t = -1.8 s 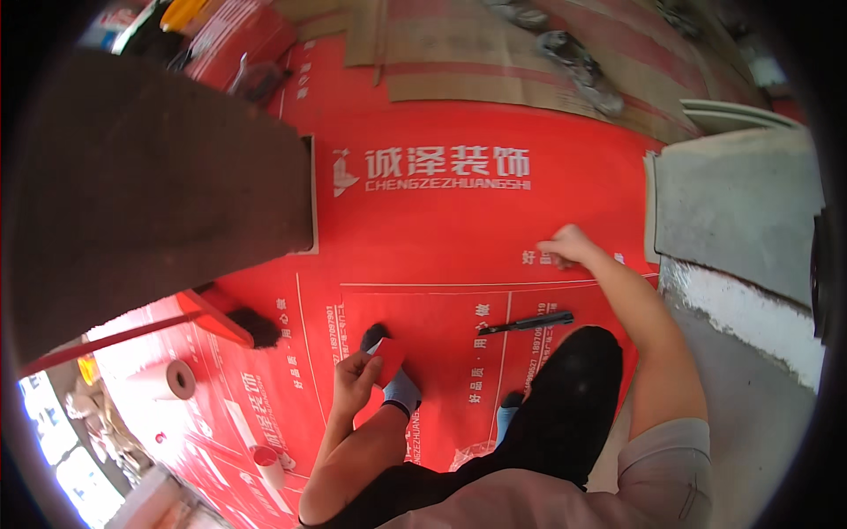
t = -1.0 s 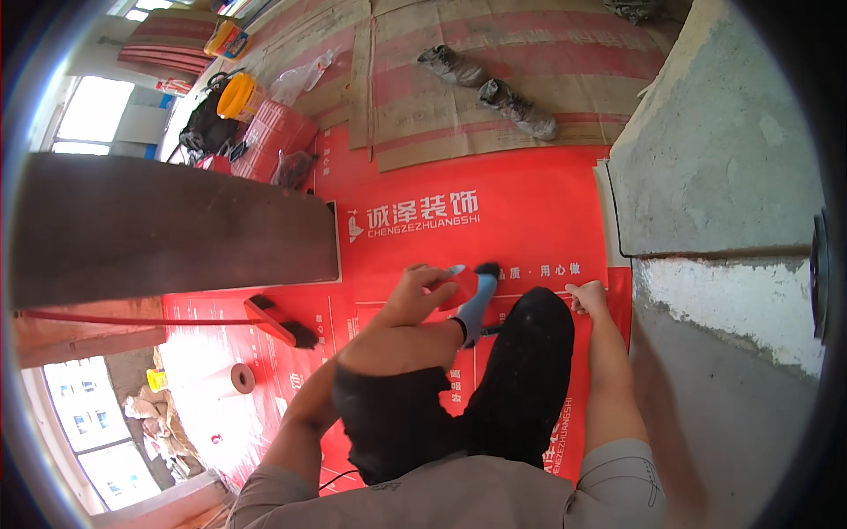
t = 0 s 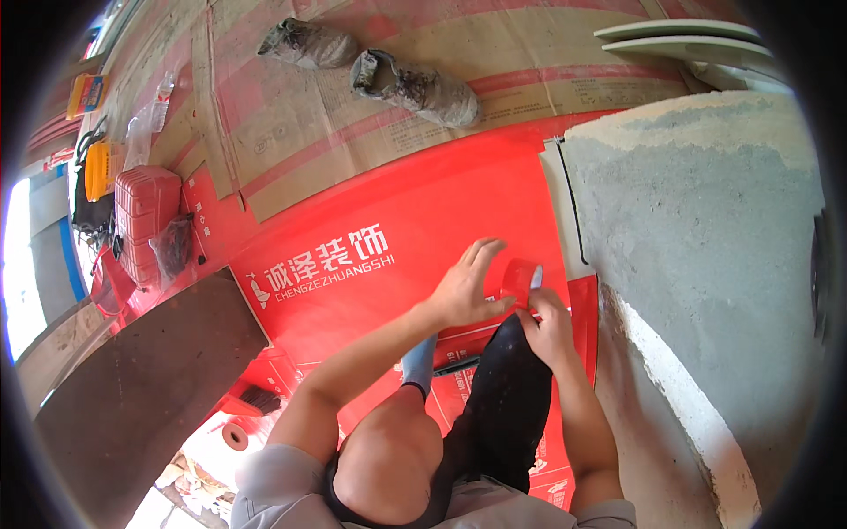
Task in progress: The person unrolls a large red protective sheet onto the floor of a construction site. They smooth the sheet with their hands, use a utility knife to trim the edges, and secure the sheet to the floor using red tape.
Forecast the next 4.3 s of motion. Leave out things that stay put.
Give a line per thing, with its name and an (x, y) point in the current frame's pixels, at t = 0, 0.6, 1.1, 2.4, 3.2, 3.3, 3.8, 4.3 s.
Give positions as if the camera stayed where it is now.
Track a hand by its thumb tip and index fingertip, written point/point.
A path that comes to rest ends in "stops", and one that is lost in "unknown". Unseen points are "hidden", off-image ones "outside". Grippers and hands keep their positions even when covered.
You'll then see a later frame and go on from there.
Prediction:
red tape roll: (521, 283) (531, 265) (566, 258) (583, 330) (579, 325) (580, 326) (579, 328) (583, 321)
left hand: (505, 293)/(506, 256) (517, 263)/(518, 255) (532, 137)/(530, 133) (550, 185)/(539, 140) (564, 318)/(572, 265) (564, 321)/(571, 269) (560, 345)/(564, 304) (557, 329)/(577, 311)
right hand: (520, 312)/(524, 301) (537, 289)/(541, 280) (553, 263)/(579, 237) (571, 342)/(586, 331) (565, 339)/(578, 324) (565, 339)/(578, 324) (577, 338)/(584, 329) (578, 326)/(584, 321)

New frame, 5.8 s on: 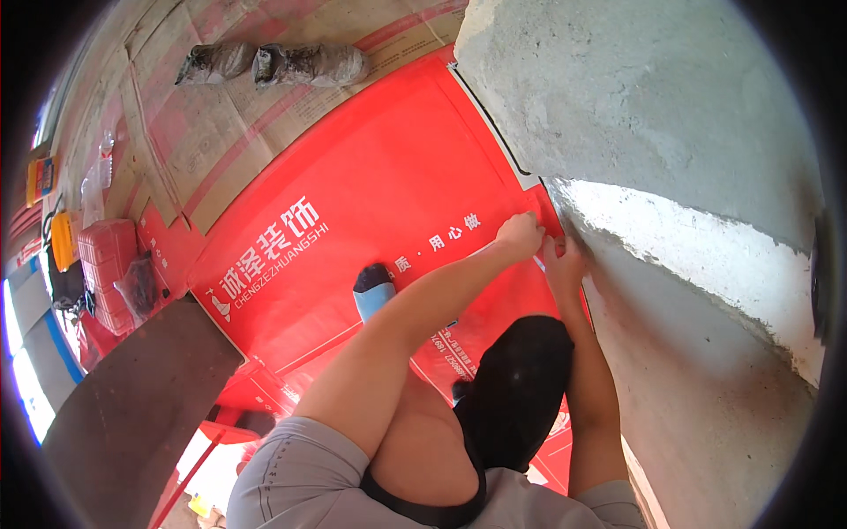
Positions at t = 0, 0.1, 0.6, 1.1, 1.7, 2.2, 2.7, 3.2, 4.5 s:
red tape roll: (548, 251) (548, 252) (545, 300) (555, 320) (547, 330) (553, 329) (435, 354) (338, 370) (351, 358)
left hand: (543, 235)/(532, 240) (544, 229)/(530, 245) (545, 238)/(526, 234) (547, 244)/(541, 196) (432, 386)/(427, 377) (364, 412)/(364, 417) (341, 355)/(343, 356) (359, 380)/(353, 356) (374, 376)/(363, 361)
right hand: (552, 239)/(557, 242) (550, 241)/(555, 250) (526, 302)/(534, 310) (534, 318)/(541, 328) (524, 314)/(533, 319) (536, 317)/(543, 324) (442, 362)/(440, 350) (367, 385)/(353, 367) (554, 206)/(563, 208)

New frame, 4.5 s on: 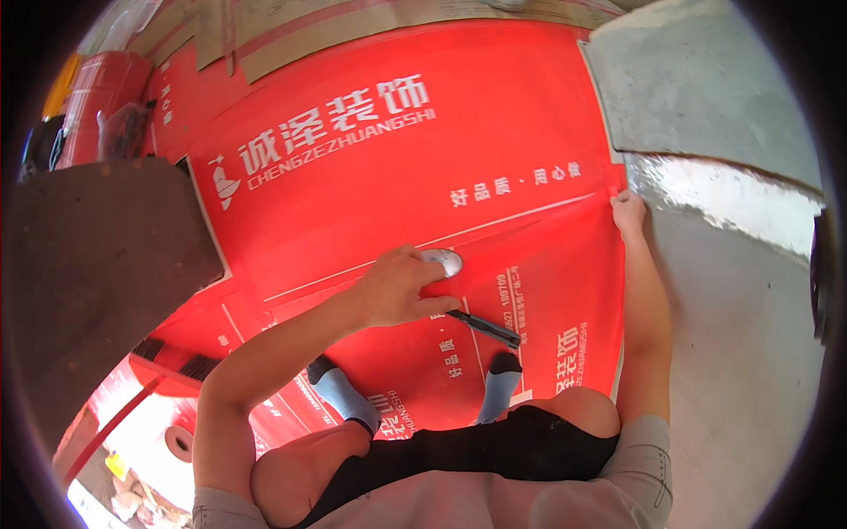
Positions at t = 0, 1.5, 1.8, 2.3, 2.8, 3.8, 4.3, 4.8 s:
red tape roll: (438, 271) (238, 319) (228, 316) (233, 322) (239, 330) (239, 330) (228, 329) (247, 325)
left hand: (447, 310)/(429, 290) (257, 317)/(240, 323) (250, 323)/(233, 326) (438, 292)/(457, 253) (459, 297)/(478, 255) (319, 342)/(291, 315) (248, 333)/(236, 329) (255, 334)/(245, 328)
right hand: (610, 196)/(615, 201) (580, 207)/(605, 198) (488, 254)/(515, 217) (581, 205)/(610, 194) unknown

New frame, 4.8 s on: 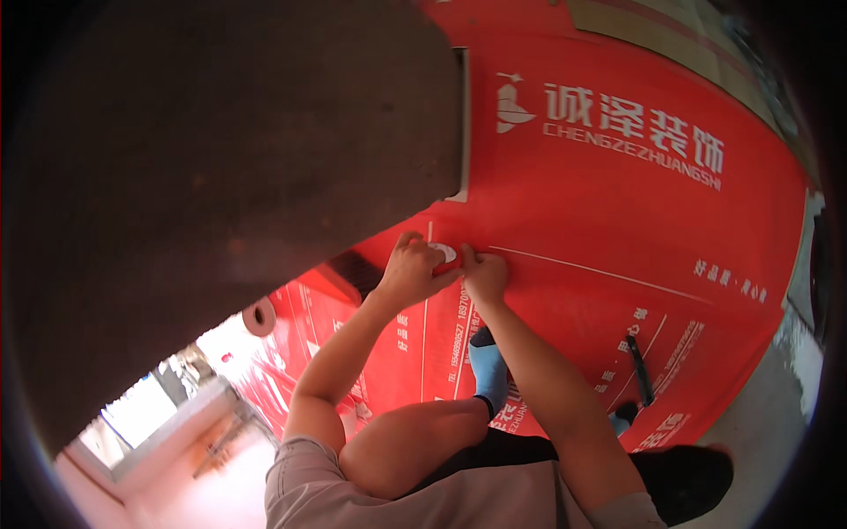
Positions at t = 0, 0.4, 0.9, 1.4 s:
red tape roll: (442, 259) (471, 355) (420, 244) (391, 248)
black utility knife: (641, 369) (641, 369) (641, 369) (618, 361)
left hand: (451, 274)/(440, 262) (476, 369)/(455, 363) (450, 259)/(438, 266) (362, 385)/(357, 375)
right hand: (463, 247)/(466, 273) (470, 248)/(483, 263) (645, 366)/(665, 351) (630, 388)/(635, 369)

